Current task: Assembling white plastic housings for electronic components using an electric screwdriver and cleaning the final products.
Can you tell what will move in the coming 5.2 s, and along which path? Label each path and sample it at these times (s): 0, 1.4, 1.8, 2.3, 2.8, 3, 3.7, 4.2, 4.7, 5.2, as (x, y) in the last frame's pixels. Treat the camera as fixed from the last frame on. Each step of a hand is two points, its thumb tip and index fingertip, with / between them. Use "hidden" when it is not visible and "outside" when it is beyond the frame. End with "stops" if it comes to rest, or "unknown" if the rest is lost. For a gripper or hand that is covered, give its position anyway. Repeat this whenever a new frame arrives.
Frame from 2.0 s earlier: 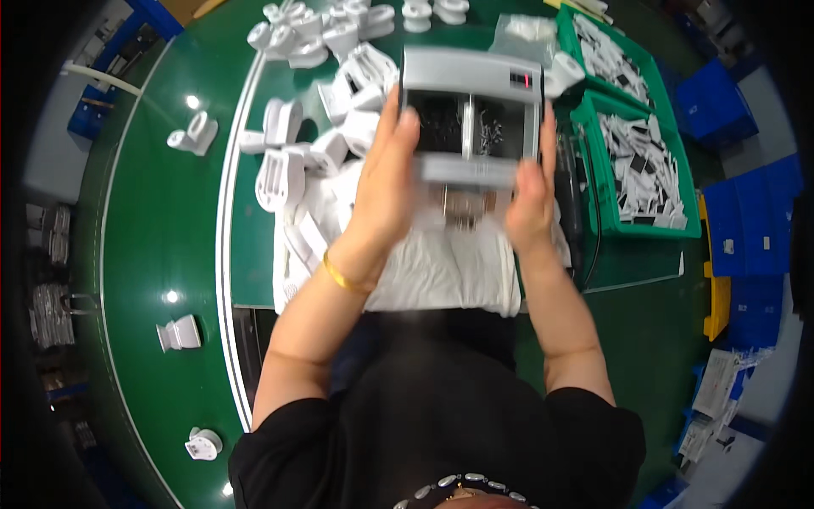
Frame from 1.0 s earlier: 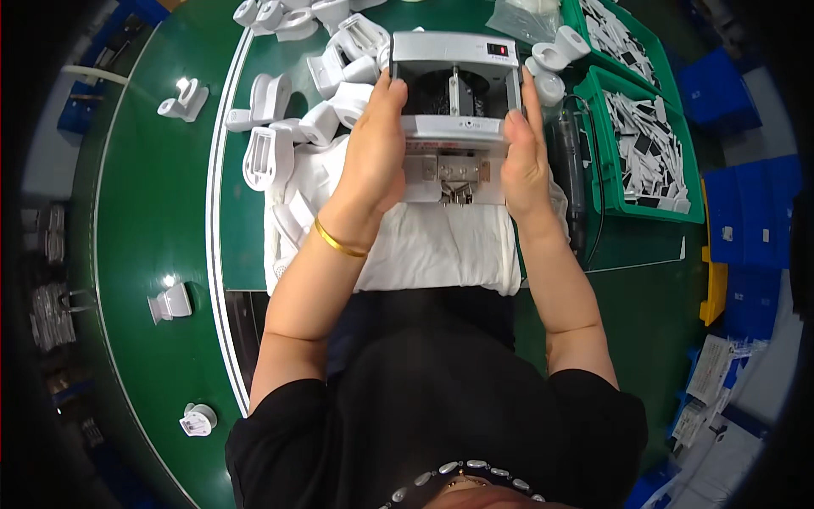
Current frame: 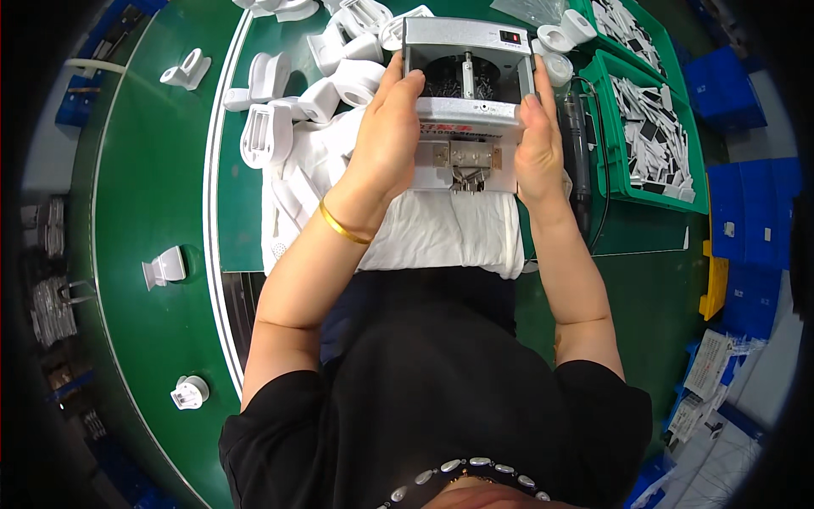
gray automatic screw feeder: (467, 108) (482, 154) stops
black electric screwdriver: (577, 153) (581, 154) (624, 154) (545, 138) (564, 197) (540, 321) (483, 466) (480, 459) (620, 184) (591, 159)
white plastic housing: (295, 193) (433, 270) (439, 265) (445, 274) (452, 279) (455, 284) (468, 295) (469, 297) (438, 295) (134, 180)
left hand: (417, 71)/(414, 53) (445, 299)/(427, 223) (451, 294)/(444, 253) (453, 301)/(456, 272) (460, 307)/(464, 279) (464, 311)/(466, 283) (475, 325)/(478, 298) (475, 329)/(478, 303) (436, 322)/(455, 310) (171, 145)/(159, 157)
right hand: (530, 96)/(533, 58) (578, 152)/(594, 140) (619, 136)/(611, 130) (508, 95)/(544, 61) (511, 126)/(508, 84) (564, 222)/(573, 125) (505, 405)/(554, 288) (474, 385)/(517, 301) (608, 139)/(618, 138) (586, 126)/(589, 118)

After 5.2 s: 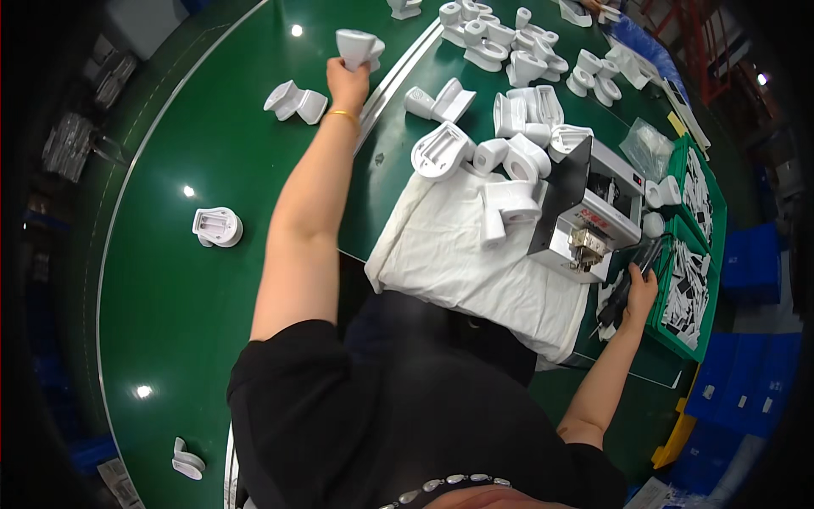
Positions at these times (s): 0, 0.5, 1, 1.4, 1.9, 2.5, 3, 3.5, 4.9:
white plastic housing: (359, 50) (398, 55) stops
white plastic housing: (295, 102) (322, 92) (409, 88) (533, 325) (530, 328) (524, 332) stops
white plastic battery cover: hidden hidden hidden hidden (678, 286) (535, 339) (531, 338) (529, 340) (525, 339)
left hand: (368, 62)/(346, 60) (318, 81)/(276, 86) (363, 98)/(300, 37) (516, 365)/(548, 283) (516, 360)/(546, 287) (519, 366)/(537, 292) (522, 362)/(538, 291) (518, 362)/(538, 294) (514, 362)/(535, 314)
right hand: (633, 263)/(636, 260) (636, 279)/(641, 274) (687, 278)/(691, 276) (656, 292)/(661, 290) (681, 289)/(682, 277) (541, 335)/(542, 311) (540, 336)/(541, 314) (538, 338)/(539, 317) (623, 274)/(627, 276)

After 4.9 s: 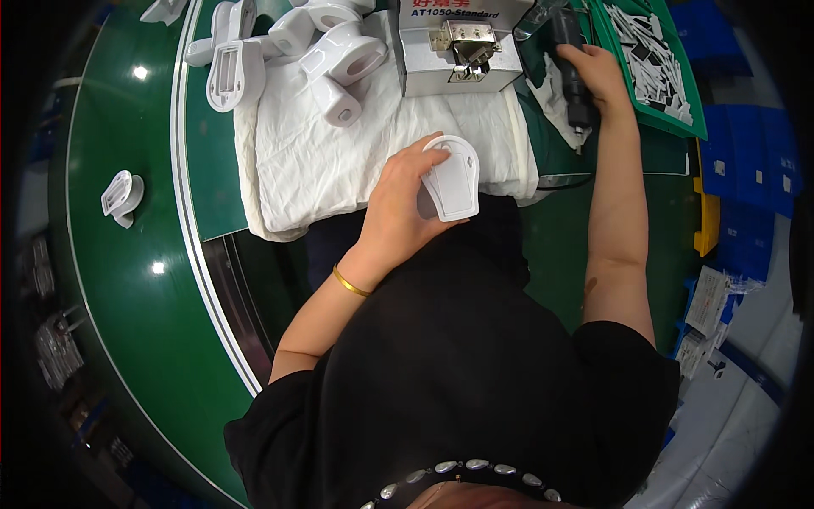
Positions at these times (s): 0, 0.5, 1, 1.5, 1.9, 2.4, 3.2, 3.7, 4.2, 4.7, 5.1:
black electric screwdriver: (571, 70) outside outside (592, 113) (577, 120) (582, 90) (566, 66) stops
white plastic housing: (452, 178) (450, 181) (459, 180) (466, 177) (470, 176) (467, 173) (445, 155) (101, 215) (105, 139) stops
white plastic housing: (122, 195) (122, 195) (122, 195) (122, 195) (122, 195) (122, 195) (122, 195) (122, 195) (114, 120) hidden (260, 34)
left hand: (461, 216)/(443, 152) (452, 216)/(456, 168) (455, 214)/(463, 167) (452, 213)/(462, 170) (453, 214)/(460, 172) (451, 213)/(459, 170) (427, 212)/(454, 200) (159, 171)/(146, 175) (127, 116)/(124, 109) unknown

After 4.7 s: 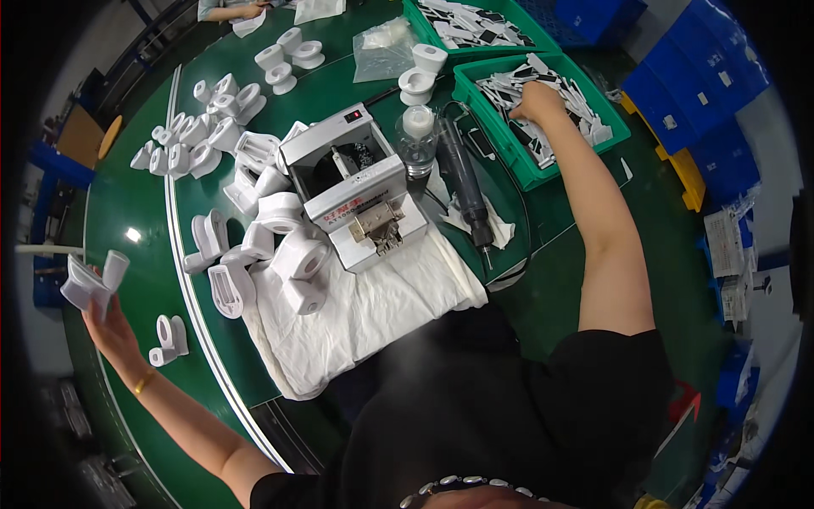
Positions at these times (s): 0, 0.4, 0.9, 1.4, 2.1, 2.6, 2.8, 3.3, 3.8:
black electric screwdriver: (463, 178) (463, 178) (463, 178) (463, 178) (463, 178) (458, 186) (468, 170) (455, 129) (369, 198)
white plastic housing: (93, 282) (273, 364) (384, 323) (417, 297) (421, 297) (424, 307) (428, 308) (435, 310) (439, 307)
left hand: (89, 295)/(92, 277) (286, 381)/(213, 291) (387, 364)/(360, 289) (446, 345)/(382, 285) (412, 342)/(363, 286) (439, 352)/(383, 299) (449, 350)/(388, 294) (442, 344)/(428, 307) (443, 344)/(428, 308)
right hand: (521, 112)/(530, 103) (514, 107)/(529, 96) (549, 100)/(538, 89) (423, 321)/(407, 295) (416, 328)/(400, 256) (449, 183)/(462, 150) (451, 175)/(473, 159) (451, 91)/(438, 76) (323, 170)/(332, 95)

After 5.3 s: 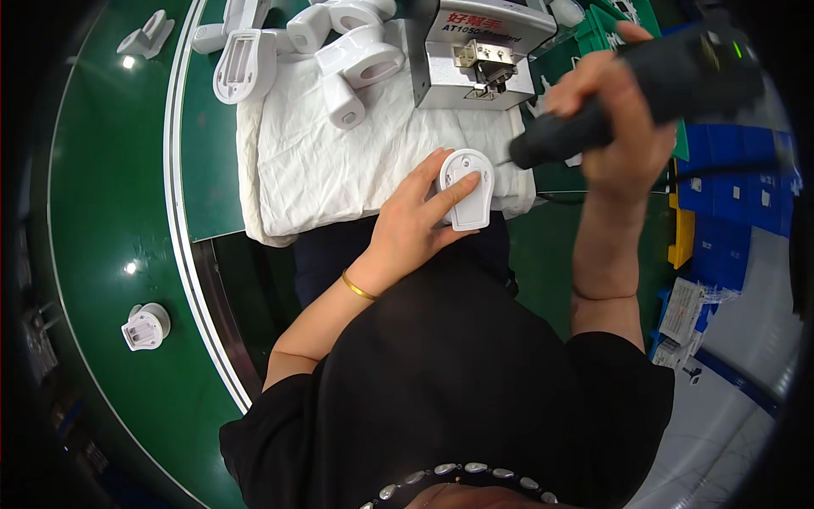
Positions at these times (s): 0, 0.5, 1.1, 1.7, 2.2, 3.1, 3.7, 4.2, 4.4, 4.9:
black electric screwdriver: (636, 95) (582, 96) (601, 106) stops
small white wiping cloth: (575, 137) (575, 137) (513, 227) (494, 226) (486, 238) (470, 159) (564, 146) stops
white plastic housing: (466, 190) (452, 187) (455, 187) (462, 185) (467, 185) (462, 192) (436, 177) (368, 170) (108, 224) (71, 270)
white plastic battery cover: (468, 200) (461, 197) (461, 199) (463, 201) (466, 204) (465, 217) (427, 205) hidden hidden hidden
left hand: (463, 228)/(478, 179) (463, 222)/(461, 157) (466, 226)/(420, 139) (463, 228)/(425, 146) (469, 230)/(430, 149) (467, 229)/(426, 150) (463, 258)/(375, 138) (292, 209)/(306, 183) (163, 124)/(136, 117) (148, 144)/(114, 165)
right hand: (614, 84)/(613, 23) (569, 67)/(588, 59) (497, 229)/(513, 223) (476, 237)/(485, 228) (482, 233)/(489, 223) (457, 168)/(457, 158) (513, 188)/(516, 146) (357, 198)/(352, 160) (343, 195)/(324, 100) (423, 205)/(400, 170)

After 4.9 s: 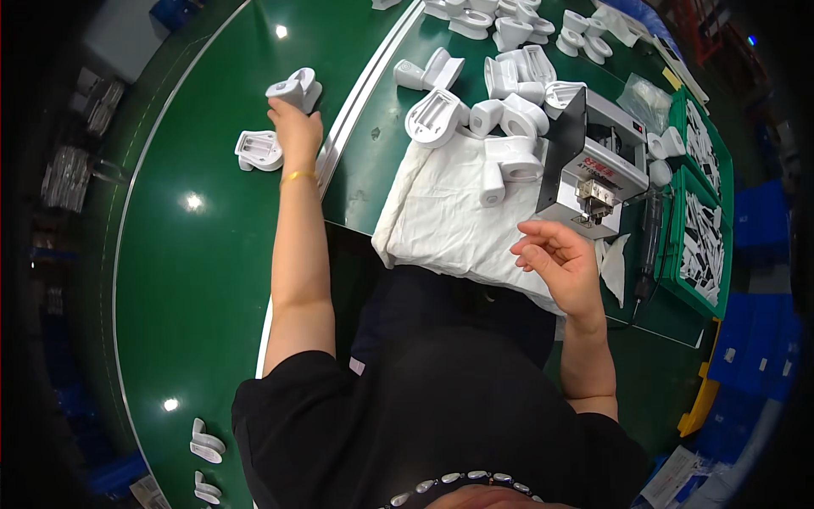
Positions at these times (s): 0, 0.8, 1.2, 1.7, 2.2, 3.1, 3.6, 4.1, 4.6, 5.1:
black electric screwdriver: (649, 242) (649, 242) (649, 242) (649, 242) (649, 242) (644, 231) (696, 210) (641, 173) (675, 242) (667, 250)
white plastic housing: (295, 90) (436, 64) stops
white plastic housing: (259, 150) (261, 137) (278, 140) (558, 248) (569, 260) (556, 284) (547, 291) (543, 292) (545, 293) hidden
white plastic battery cover: hidden hidden (710, 216) (563, 258) (554, 269) (550, 290) (549, 298) (546, 298) (549, 297) hidden
left hand: (313, 111)/(278, 100) (244, 159)/(227, 122) (255, 153)/(240, 148) (551, 275)/(529, 237) (558, 282)/(557, 241) (546, 323)/(554, 238) (539, 324)/(563, 285) stops
right hand: (527, 249)/(520, 223) (680, 234)/(690, 244) (699, 216)/(708, 217) (580, 254)/(588, 229) (572, 255)/(572, 216) (633, 234)/(652, 232) (710, 183)/(726, 172) (640, 134)/(666, 112) (653, 236)/(675, 191) (628, 241)/(656, 205)

